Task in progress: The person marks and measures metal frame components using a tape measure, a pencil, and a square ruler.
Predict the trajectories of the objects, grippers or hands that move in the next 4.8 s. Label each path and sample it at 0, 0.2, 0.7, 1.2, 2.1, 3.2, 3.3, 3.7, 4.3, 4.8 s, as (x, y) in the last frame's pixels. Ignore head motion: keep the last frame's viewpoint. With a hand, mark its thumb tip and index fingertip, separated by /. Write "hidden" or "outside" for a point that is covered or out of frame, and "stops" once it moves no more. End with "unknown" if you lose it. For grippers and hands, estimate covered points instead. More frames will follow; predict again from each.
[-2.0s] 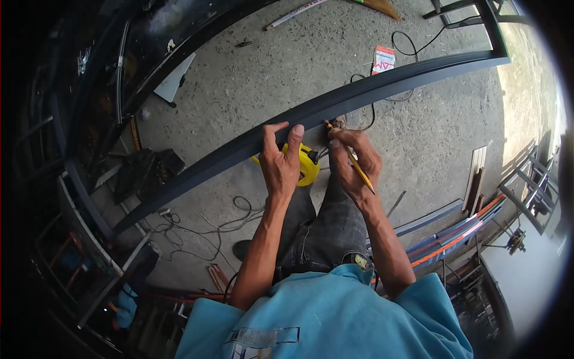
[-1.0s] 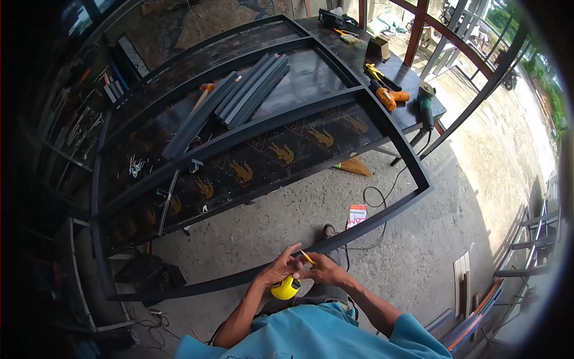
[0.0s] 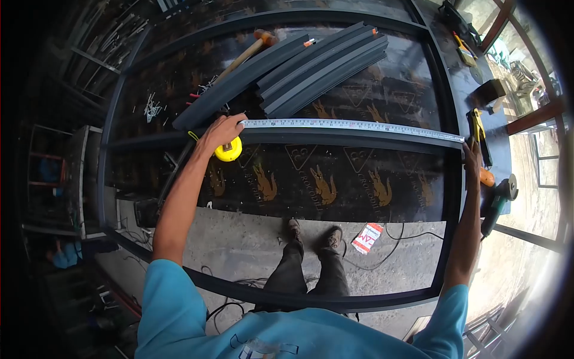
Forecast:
yellow tape measure: (228, 148) (227, 148) (227, 147) (233, 149) (230, 320) (242, 297) (244, 296) (247, 293) (247, 293) (243, 302)
yellow pencil: (463, 162) (450, 162) (340, 134) (323, 122) (445, 309) hidden hidden hidden hidden (457, 300)
left hand: (241, 126)/(244, 119) (242, 126)/(244, 121) (240, 127)/(245, 124) (239, 126)/(245, 124) (247, 303)/(246, 301) (243, 297)/(245, 288) (243, 296)/(246, 288) (243, 294)/(246, 289) (242, 293)/(247, 287) (251, 293)/(253, 287)
right hand: (464, 142)/(469, 139) (444, 171)/(458, 157) (333, 127)/(329, 129) (306, 116)/(302, 113) (449, 304)/(450, 297) (447, 285)/(452, 279) (446, 287)/(453, 280) (444, 288)/(453, 280) (443, 289)/(452, 279) (449, 294)/(454, 286)

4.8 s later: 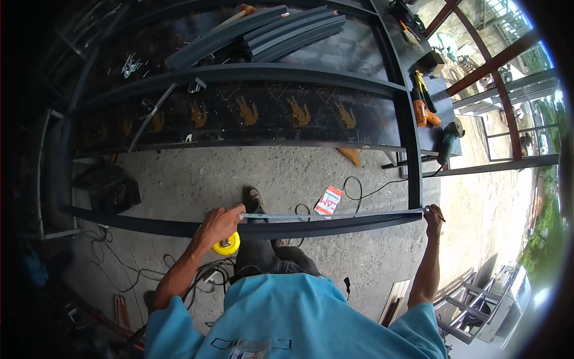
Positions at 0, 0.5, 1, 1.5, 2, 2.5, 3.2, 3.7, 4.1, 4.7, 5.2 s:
yellow tape measure: (226, 242) (214, 90) (219, 89) (228, 89) (229, 85) (228, 85) (229, 86) (235, 94) (337, 145) (322, 107) (325, 103)
yellow pencil: (439, 215) (426, 118) (420, 106) (367, 80) (287, 56) (284, 60) (283, 61) (324, 75) (359, 155) (331, 88) (255, 34)
long dark grey aluminium profile: (224, 34) (224, 34) (224, 34) (224, 34) (224, 34) (224, 34) (224, 34) (224, 34) (224, 34) (224, 34) (219, 20)
left hand: (240, 215)/(240, 210) (233, 79)/(231, 80) (242, 63)/(242, 63) (242, 64)/(245, 63) (241, 64)/(245, 63) (242, 64)/(245, 62) (242, 64)/(245, 62) (256, 75)/(257, 71) (347, 116)/(342, 121) (202, 77)/(194, 74) (181, 36)/(177, 31)
right hand: (429, 210)/(431, 204) (417, 112)/(420, 111) (406, 88)/(408, 86) (390, 62)/(390, 62) (276, 57)/(271, 58) (272, 60)/(269, 61) (271, 62)/(269, 61) (321, 74)/(314, 74) (351, 147)/(348, 148) (324, 93)/(328, 84) (242, 43)/(261, 26)

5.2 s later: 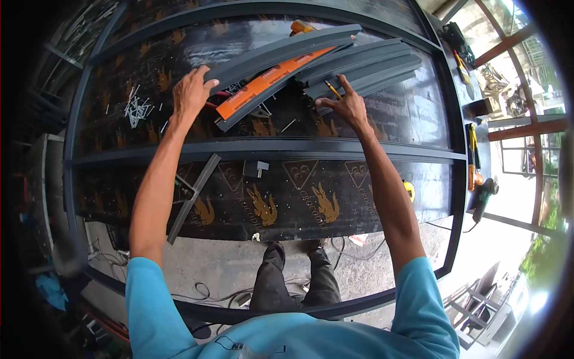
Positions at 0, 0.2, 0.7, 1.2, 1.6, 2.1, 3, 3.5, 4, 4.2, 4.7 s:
yellow pencil: (334, 90) (323, 72) (275, 242) (351, 202) (399, 193) (383, 167) (370, 165) (364, 204) (328, 242) (302, 214) (337, 218)
steel combination square: (193, 197) (193, 197) (196, 211) (333, 179) (339, 170) (335, 168) (336, 166) (337, 168) (281, 218) (258, 207) (269, 204)
small grey aluminium profile offcut: (257, 168) (257, 168) (257, 168) (257, 168) (257, 168) (257, 168) (257, 168) (257, 168) (257, 168) (257, 168) (322, 176)
long dark grey aluminium profile: (274, 52) (262, 39) (248, 44) stops
left hand: (216, 80)/(207, 70) (208, 67)/(201, 58) (201, 223)/(191, 200) (320, 177)/(344, 153) (327, 164)/(351, 145) (327, 164)/(347, 149) (324, 164)/(345, 149) (326, 161)/(344, 149) (287, 236)/(280, 218) (251, 216)/(239, 203) (323, 188)/(323, 179)
right hand: (318, 103)/(340, 74) (308, 86)/(332, 54) (265, 244)/(267, 233) (342, 208)/(335, 206) (411, 175)/(387, 183) (375, 159)/(376, 151) (363, 157)/(363, 148) (363, 202)/(363, 199) (318, 233)/(322, 228) (296, 214)/(296, 206) (325, 207)/(339, 195)

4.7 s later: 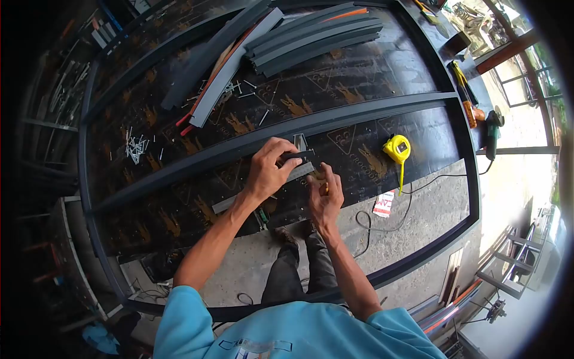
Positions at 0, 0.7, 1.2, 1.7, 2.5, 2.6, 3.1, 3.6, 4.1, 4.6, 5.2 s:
yellow pencil: (326, 187) (326, 140) (335, 142) (336, 139) (337, 138) (336, 137) (336, 137) (349, 150) (316, 145) (315, 145) (316, 149)
small grey aluminium profile offcut: (299, 151) (315, 123) (321, 129) (323, 123) (323, 122) (322, 122) (323, 122) (323, 121) (319, 124) (324, 121) (323, 120)
left hand: (297, 160)/(294, 151) (325, 115)/(318, 110) (323, 121)/(317, 110) (321, 118)/(316, 107) (320, 119)/(317, 109) (320, 119)/(317, 109) (319, 121)/(316, 110) (319, 122)/(315, 110) (321, 114)/(317, 114) (325, 110)/(317, 116) (325, 110)/(317, 116)
right hand: (311, 179)/(321, 164) (320, 134)/(330, 120) (319, 138)/(327, 126) (318, 136)/(327, 127) (316, 135)/(327, 124) (316, 135)/(327, 124) (315, 135)/(327, 126) (340, 150)/(340, 147) (304, 153)/(311, 139) (300, 143)/(308, 140) (306, 149)/(311, 148)

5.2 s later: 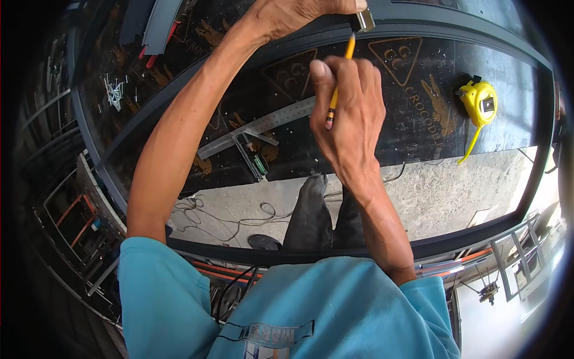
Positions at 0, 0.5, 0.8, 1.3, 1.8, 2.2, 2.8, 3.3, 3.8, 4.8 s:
yellow tape measure: (480, 101) (479, 90) (406, 108) (167, 250) (213, 282) (235, 293) (242, 283) (239, 283) (212, 286) (250, 281)
yellow pencil: (340, 81) (507, 90) (336, 178) (150, 253) (199, 282) (255, 287) (251, 277) (252, 272) (223, 272) (260, 273)
small grey aluminium profile offcut: (361, 20) (171, 86) (147, 169) (138, 157) (138, 157) (138, 157) (138, 157) (138, 157) (138, 157) hidden
left hand: (364, 1)/(347, 12) (150, 107)/(160, 98) (145, 169)/(138, 170) (157, 253)/(164, 247) (199, 281)/(199, 273) (143, 232)/(143, 229) (149, 235)/(148, 230) (173, 251)/(180, 246) (151, 247)/(150, 246) (147, 234)/(149, 232)
right hand: (318, 78)/(331, 77) (466, 93)/(494, 85) (379, 122)/(418, 100) (160, 265)/(156, 250) (212, 291)/(199, 284) (261, 286)/(252, 284) (261, 280)/(252, 279) (263, 278)/(251, 276) (236, 280)/(227, 276) (268, 279)/(259, 275)

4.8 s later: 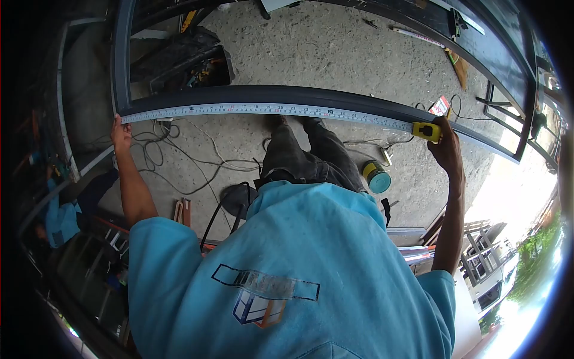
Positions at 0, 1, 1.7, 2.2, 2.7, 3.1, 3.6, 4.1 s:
yellow tape measure: (427, 131) (402, 130) (392, 119) stops
yellow pencil: (448, 113) (429, 121) (409, 103) (412, 100) hidden hidden hidden hidden
left hand: (117, 114)/(121, 115) (116, 113)/(118, 112) (117, 112)/(119, 110) (118, 111)/(119, 109) (116, 110)/(118, 107) (171, 99)/(162, 91) (310, 113)/(315, 104) (310, 112)/(315, 105)
right hand: (433, 139)/(435, 123) (392, 125)/(407, 129) (378, 118)/(394, 119) (380, 114)/(398, 118) stops

